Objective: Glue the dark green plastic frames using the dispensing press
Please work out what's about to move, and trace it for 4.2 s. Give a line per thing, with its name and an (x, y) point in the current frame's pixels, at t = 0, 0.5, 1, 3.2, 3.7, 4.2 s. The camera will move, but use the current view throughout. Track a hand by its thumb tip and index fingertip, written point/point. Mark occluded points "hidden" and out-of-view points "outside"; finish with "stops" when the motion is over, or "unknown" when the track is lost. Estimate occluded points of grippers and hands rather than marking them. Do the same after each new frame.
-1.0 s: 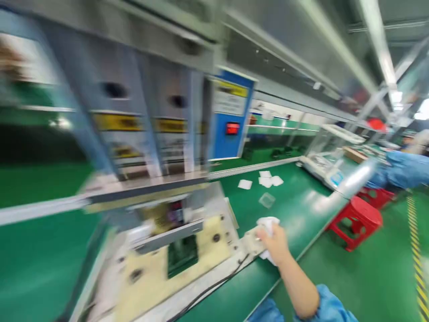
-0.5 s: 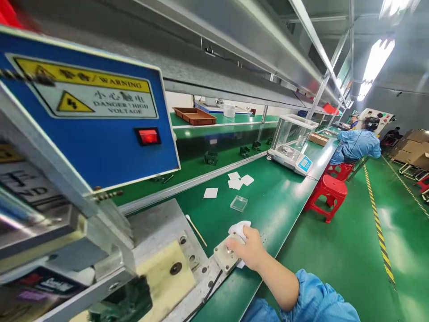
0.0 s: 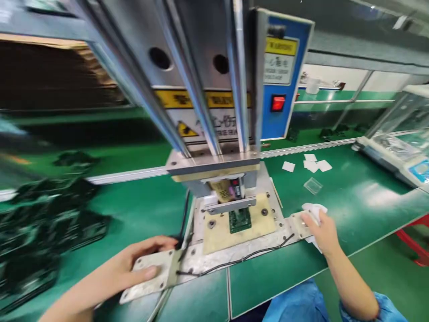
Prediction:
dark green plastic frame: hidden (76, 163) (76, 163) (76, 163) (168, 171) (221, 254)
left hand: (163, 268)/(175, 251) (158, 270)/(176, 253) (169, 265)/(175, 252) (136, 138)/(120, 131) (170, 164)/(165, 163) (224, 258)/(232, 229)

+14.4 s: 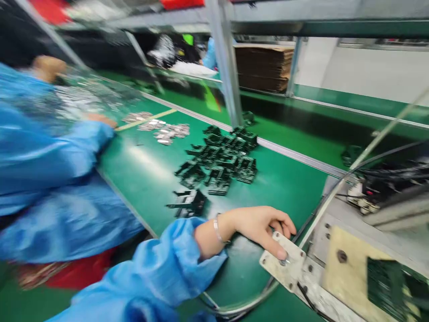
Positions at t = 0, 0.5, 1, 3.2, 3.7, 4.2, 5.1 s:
dark green plastic frame: hidden (268, 124) (268, 124) (309, 194) (320, 240) (334, 214) outside
left hand: (285, 268)/(295, 240) (280, 243)/(290, 232) (280, 244)/(291, 221) (301, 211)/(312, 183) (302, 217)/(300, 212) (309, 217)/(296, 191) (395, 314)/(375, 255)

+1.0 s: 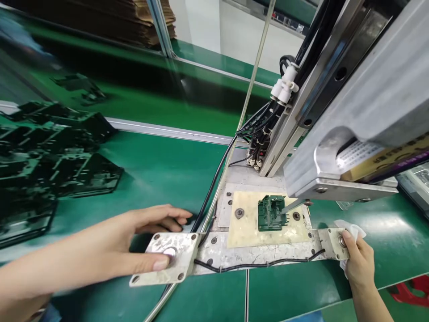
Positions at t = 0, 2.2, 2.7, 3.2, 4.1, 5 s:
dark green plastic frame: (82, 90) (178, 181) (156, 233) (178, 195) (281, 216) (276, 214)
left hand: (169, 251)/(189, 215) (195, 200)/(211, 164) (187, 207)/(189, 203) (194, 203)/(184, 181) (270, 236)/(262, 203) (276, 230)/(276, 208)

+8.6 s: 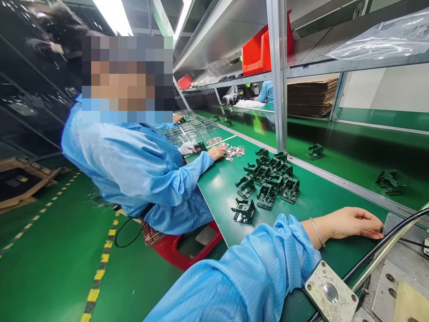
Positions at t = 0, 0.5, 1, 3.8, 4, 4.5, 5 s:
left hand: (384, 227)/(380, 227) (385, 219)/(384, 222) (393, 224)/(383, 223) (393, 231)/(383, 226) (389, 230)/(378, 222) (385, 202)/(385, 225) outside

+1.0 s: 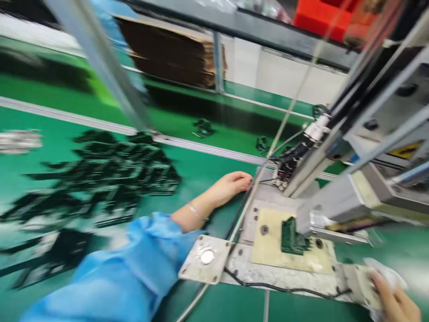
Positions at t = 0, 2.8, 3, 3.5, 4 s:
left hand: (256, 179)/(252, 181) (255, 185)/(253, 183) (253, 185)/(250, 182) (245, 166)/(250, 183) (288, 233)/(289, 200)

